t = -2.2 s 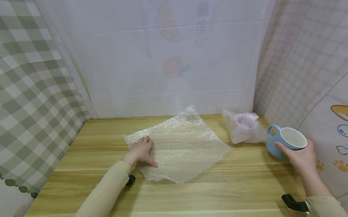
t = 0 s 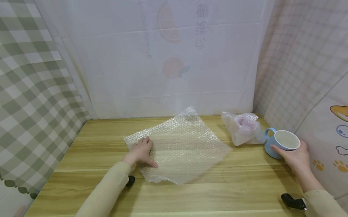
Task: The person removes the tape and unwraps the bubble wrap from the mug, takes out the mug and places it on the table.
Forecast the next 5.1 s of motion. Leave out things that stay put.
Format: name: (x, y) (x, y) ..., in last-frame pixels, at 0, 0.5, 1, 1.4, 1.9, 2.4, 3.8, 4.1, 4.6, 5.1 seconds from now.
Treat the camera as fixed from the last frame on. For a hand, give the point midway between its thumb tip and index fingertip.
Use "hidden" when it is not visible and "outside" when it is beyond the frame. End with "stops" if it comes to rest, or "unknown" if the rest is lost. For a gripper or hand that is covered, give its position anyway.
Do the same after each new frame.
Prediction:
clear bubble wrap sheet: (178, 149) (178, 149) (178, 149) (178, 149) (178, 149) (178, 149) (179, 150) (178, 150) (175, 151) (162, 150)
right hand: (289, 144) (285, 147) (295, 138) (276, 135) (237, 146) (228, 147) (227, 143) (227, 143) (225, 143) (225, 141)

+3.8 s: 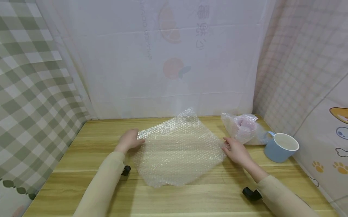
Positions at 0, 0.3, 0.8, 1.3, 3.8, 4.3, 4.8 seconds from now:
clear bubble wrap sheet: (178, 151) (177, 150) (174, 152) (161, 150) (103, 149) stops
left hand: (144, 137) (143, 141) (138, 140) (123, 141) (82, 145) (112, 138) (141, 159)
right hand: (227, 144) (227, 144) (225, 144) (224, 141) (238, 131) stops

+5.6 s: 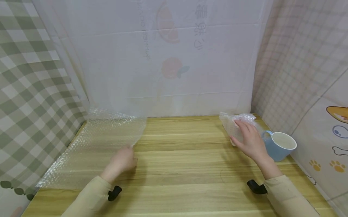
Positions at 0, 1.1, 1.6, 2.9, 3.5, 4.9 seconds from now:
pink mug: (243, 127) (243, 127) (241, 127) (235, 128) (209, 130) (188, 142)
clear bubble wrap sheet: (237, 128) (237, 128) (236, 130) (230, 130) (205, 133) (188, 147)
left hand: (136, 160) (189, 144) (200, 143) (206, 138) (193, 127) (182, 133)
right hand: (238, 130) (246, 123) (244, 120) (238, 121) (211, 125) (189, 139)

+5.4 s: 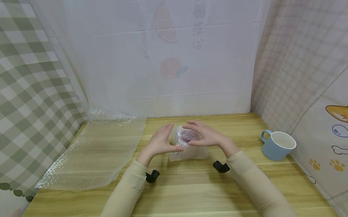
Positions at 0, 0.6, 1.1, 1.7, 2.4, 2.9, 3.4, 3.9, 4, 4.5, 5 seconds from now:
right hand: (189, 136) (188, 136) (185, 136) (185, 136) (194, 136) (196, 139) stops

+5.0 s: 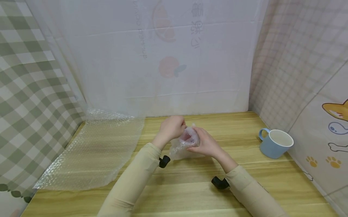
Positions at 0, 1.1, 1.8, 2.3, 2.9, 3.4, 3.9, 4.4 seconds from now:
clear bubble wrap sheet: (184, 146) (184, 146) (188, 147) (190, 146) stops
right hand: (194, 139) (194, 138) (195, 131) (200, 125) (199, 123) (196, 128) stops

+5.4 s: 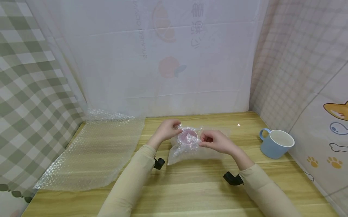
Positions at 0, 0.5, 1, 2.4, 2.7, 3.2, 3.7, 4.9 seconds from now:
clear bubble wrap sheet: (193, 148) (195, 153) (195, 156) hidden (195, 158) (195, 158) (194, 158) (191, 158)
right hand: (205, 146) (208, 170) (209, 182) (199, 132) (199, 135) (192, 143) (191, 142) (190, 141)

